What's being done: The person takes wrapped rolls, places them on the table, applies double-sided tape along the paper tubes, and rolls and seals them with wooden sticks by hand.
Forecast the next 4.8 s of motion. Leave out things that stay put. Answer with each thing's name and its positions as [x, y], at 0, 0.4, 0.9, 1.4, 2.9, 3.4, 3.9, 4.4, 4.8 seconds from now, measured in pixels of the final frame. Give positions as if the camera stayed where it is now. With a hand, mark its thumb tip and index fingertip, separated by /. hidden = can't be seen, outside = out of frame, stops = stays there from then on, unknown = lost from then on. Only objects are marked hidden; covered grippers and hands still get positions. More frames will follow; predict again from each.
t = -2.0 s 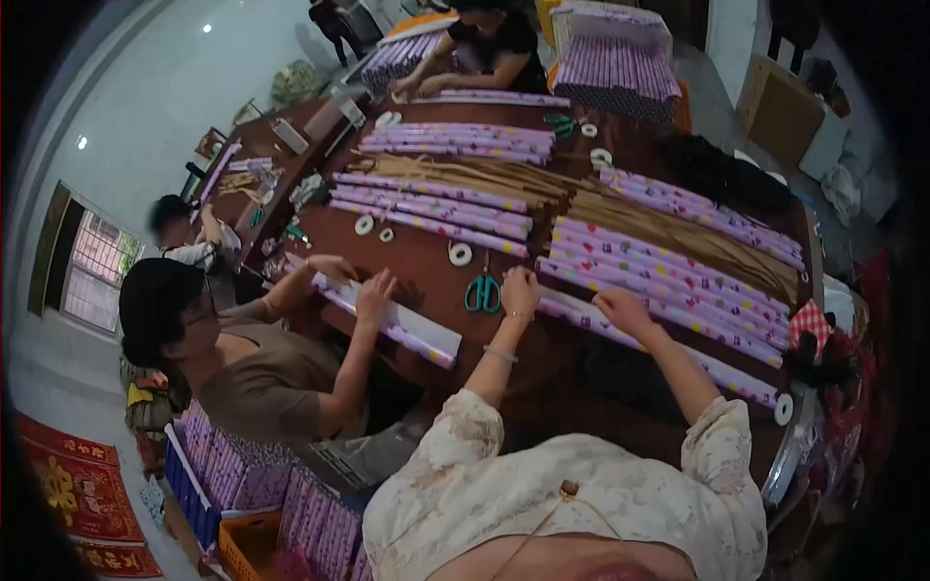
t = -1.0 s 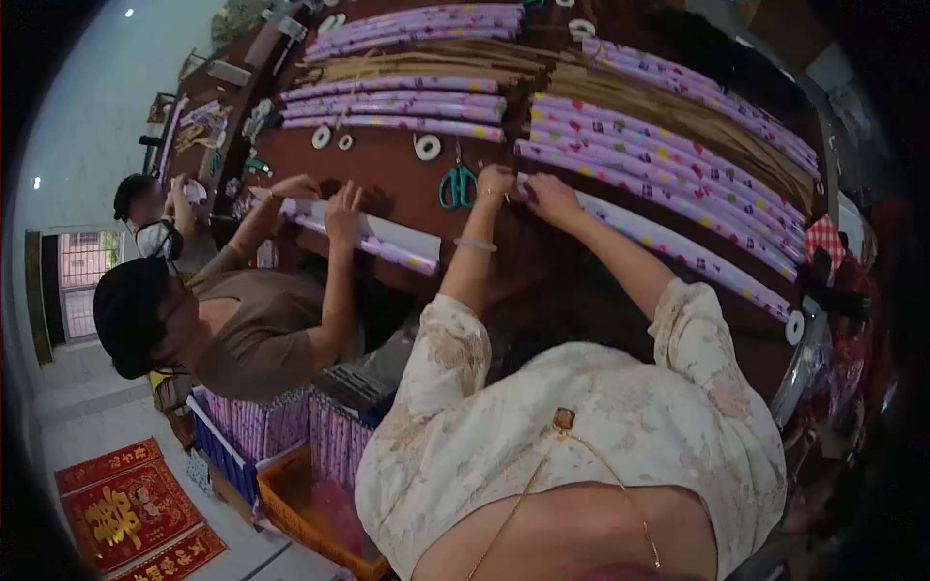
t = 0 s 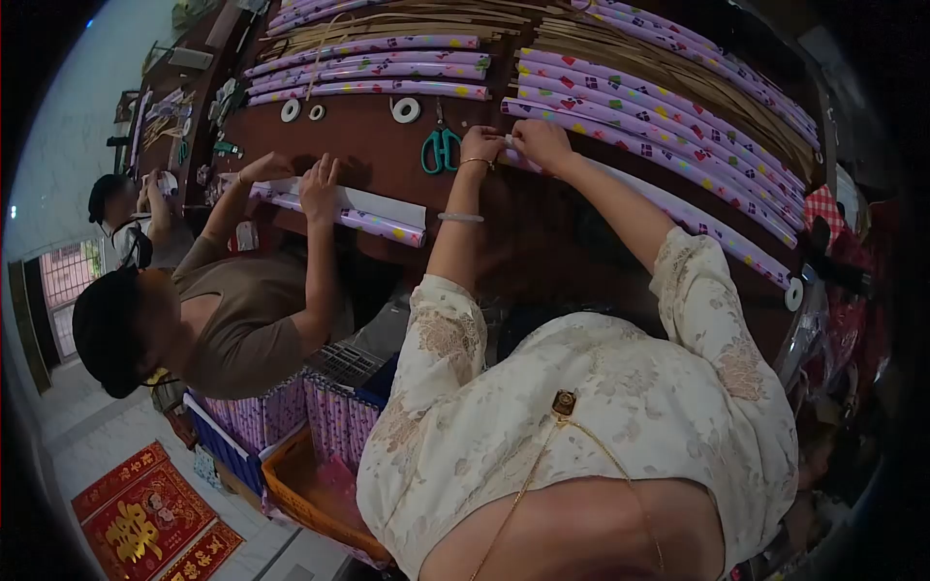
purple patterned wrapping paper roll: [654, 198] [647, 196] [651, 197] [650, 199] [655, 197] [652, 194] [668, 200] [687, 211] [684, 209]
white tape backing strip: hidden hidden hidden hidden [653, 173] [769, 296] [782, 317] [788, 318] [794, 324]
left hand: [504, 140]/[494, 132] [504, 142]/[494, 133] [504, 140]/[496, 134] [500, 141]/[495, 134] [503, 140]/[495, 134] [494, 135]/[486, 129] [605, 176]/[615, 166] [628, 185]/[629, 176] [626, 189]/[623, 178]
right hand: [514, 139]/[518, 137] [507, 139]/[516, 138] [508, 138]/[516, 138] [508, 139]/[516, 139] [720, 180]/[706, 178] [811, 382]/[812, 380] [758, 276]/[766, 271] [726, 237]/[732, 235] [798, 288]/[801, 289]

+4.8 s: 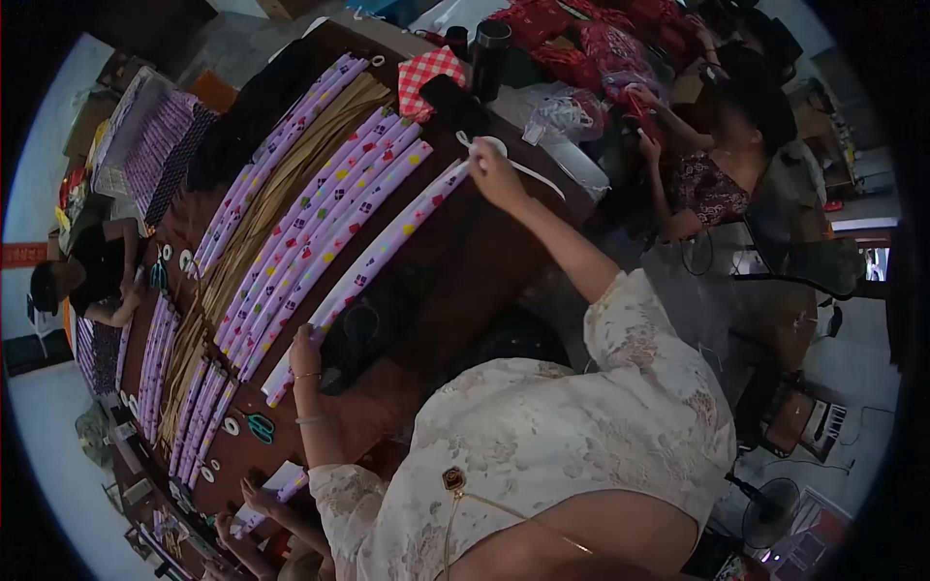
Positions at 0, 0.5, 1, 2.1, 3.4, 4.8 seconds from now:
purple patterned wrapping paper roll: [360, 273] [371, 271] [371, 276] [346, 294] stops
white tape backing strip: [520, 168] [596, 113] hidden hidden hidden hidden
long thin brown strip: hidden hidden hidden hidden [259, 198] [177, 278]
left hand: [317, 334]/[310, 329] [317, 342]/[314, 328] [318, 339]/[312, 326] [343, 399]/[345, 402] [326, 395]/[335, 392] [316, 396]/[313, 388]
right hand: [471, 159]/[476, 152] [621, 98]/[617, 96] [552, 106]/[553, 108] [366, 187]/[373, 179] [251, 217]/[249, 215] [141, 217]/[137, 215]

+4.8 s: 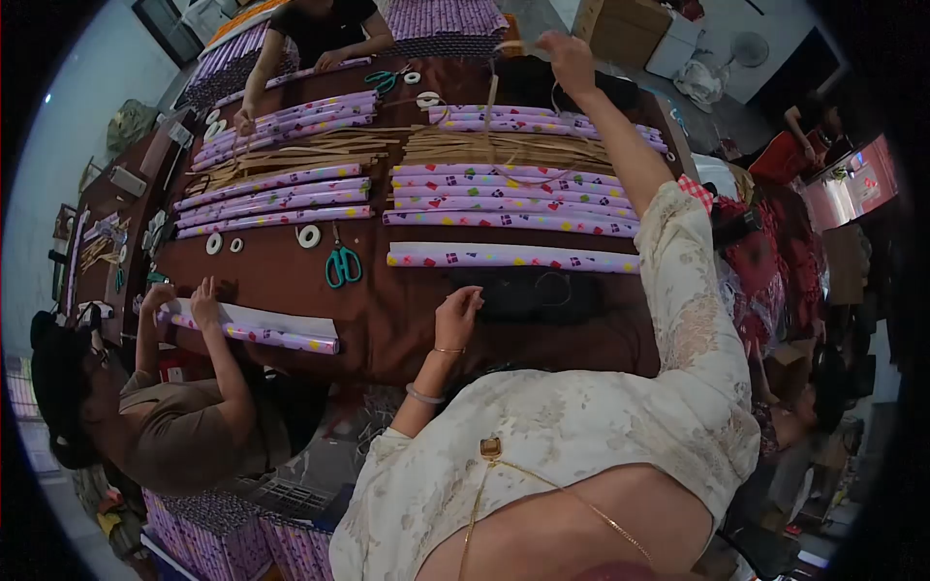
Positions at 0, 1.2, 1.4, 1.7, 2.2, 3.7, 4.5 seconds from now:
long thin brown strip: [491, 99] [652, 304] [630, 298] [593, 303] [557, 264] [545, 219] [541, 243]
left hand: [477, 295]/[478, 288] [524, 291]/[527, 294] [479, 293]/[483, 290] [401, 296]/[406, 288] [383, 261]/[384, 257] [386, 241]/[388, 237] [377, 241]/[379, 239]
right hand: [545, 44]/[540, 39] [702, 305]/[701, 304] [687, 297]/[681, 294] [690, 313]/[685, 308] [705, 277]/[704, 280] [671, 262]/[673, 259] [667, 263]/[668, 258]

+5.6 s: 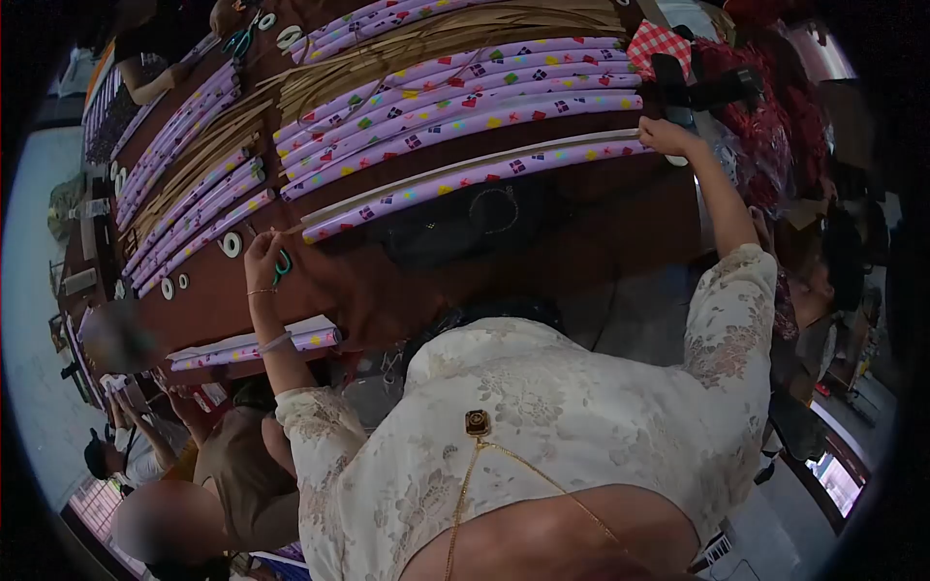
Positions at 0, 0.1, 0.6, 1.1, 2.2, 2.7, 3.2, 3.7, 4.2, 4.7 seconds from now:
left hand: [279, 235]/[281, 235] [275, 233]/[277, 232] [285, 234]/[281, 229] [295, 226]/[291, 225] [296, 223]/[296, 224] [298, 222]/[299, 224] [294, 219]/[290, 220] [301, 220]/[293, 214] [400, 197]/[394, 189] [420, 196]/[415, 189]

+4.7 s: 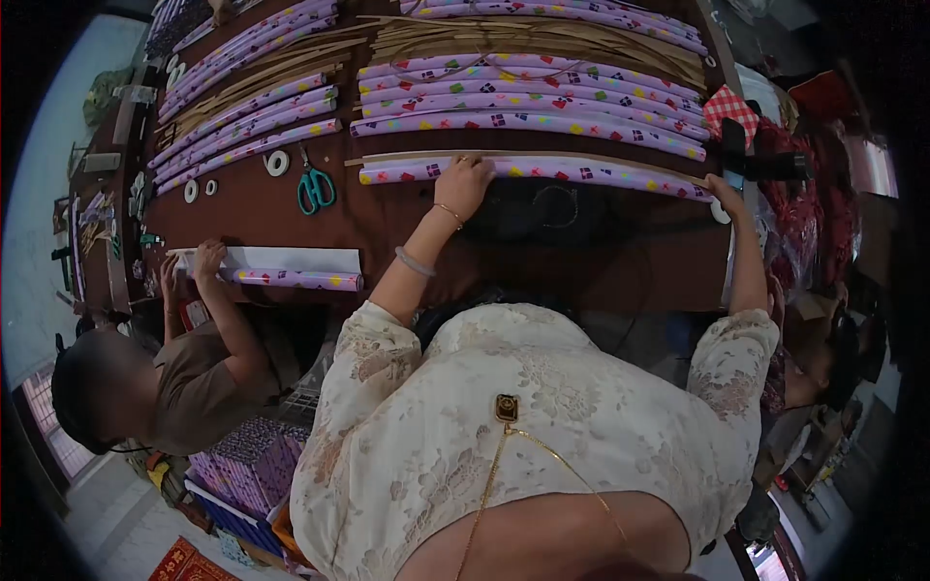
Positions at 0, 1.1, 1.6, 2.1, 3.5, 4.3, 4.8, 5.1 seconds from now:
purple patterned wrapping paper roll: [538, 167] [538, 169] [533, 168] [529, 173] [527, 175] stops
long thin brown strip: [529, 154] [528, 157] [512, 143] [494, 127] [480, 163] [480, 162] [458, 124] [436, 108]
left hand: [492, 174]/[489, 166] [488, 176]/[485, 171] [491, 177]/[483, 168] [488, 180]/[480, 175] [490, 184]/[482, 179] [490, 184]/[484, 178] [492, 184]/[483, 179] [493, 185]/[486, 185]
right hand: [708, 178]/[712, 187] [716, 167]/[716, 179] [725, 67]/[706, 62] outside [501, 165]/[489, 158] [490, 152]/[488, 147] [471, 126]/[467, 119] [444, 108]/[441, 99]

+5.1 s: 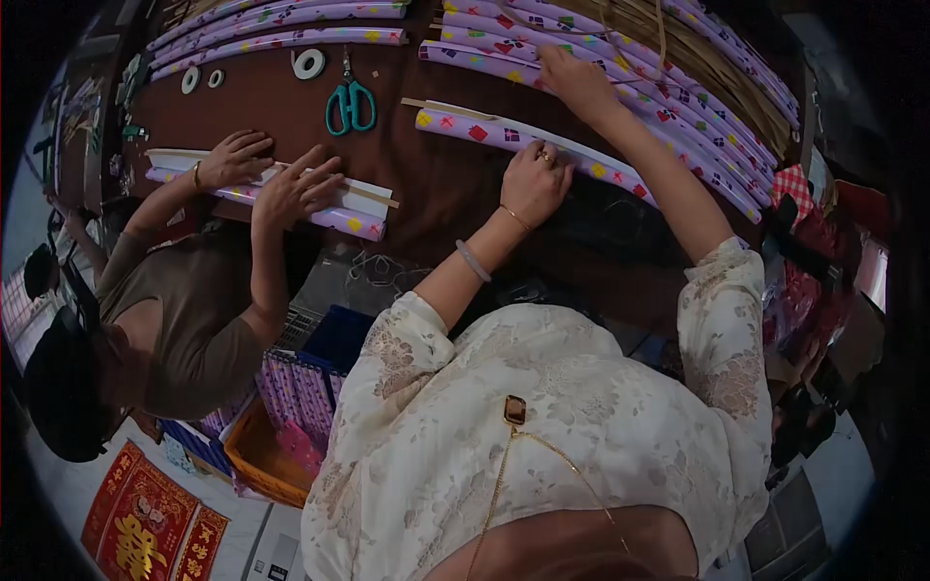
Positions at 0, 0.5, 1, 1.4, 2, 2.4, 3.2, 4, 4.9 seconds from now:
purple patterned wrapping paper roll: [584, 158] [580, 159] [580, 159] [578, 157] [602, 168] [616, 171] stops
long thin brown strip: [535, 61] [497, 28] [479, 15] outside [707, 67] [828, 175] [730, 363] [693, 222] [667, 261]
left hand: [569, 169]/[560, 165] [568, 170]/[560, 163] [568, 168]/[561, 162] [571, 172]/[561, 163] [573, 173]/[564, 164] [565, 160]/[558, 151] [553, 142]/[550, 133] [547, 135]/[555, 130] [543, 140]/[554, 130]
right hand: [544, 65]/[544, 54] [512, 34]/[511, 23] [486, 10]/outside outside unknown

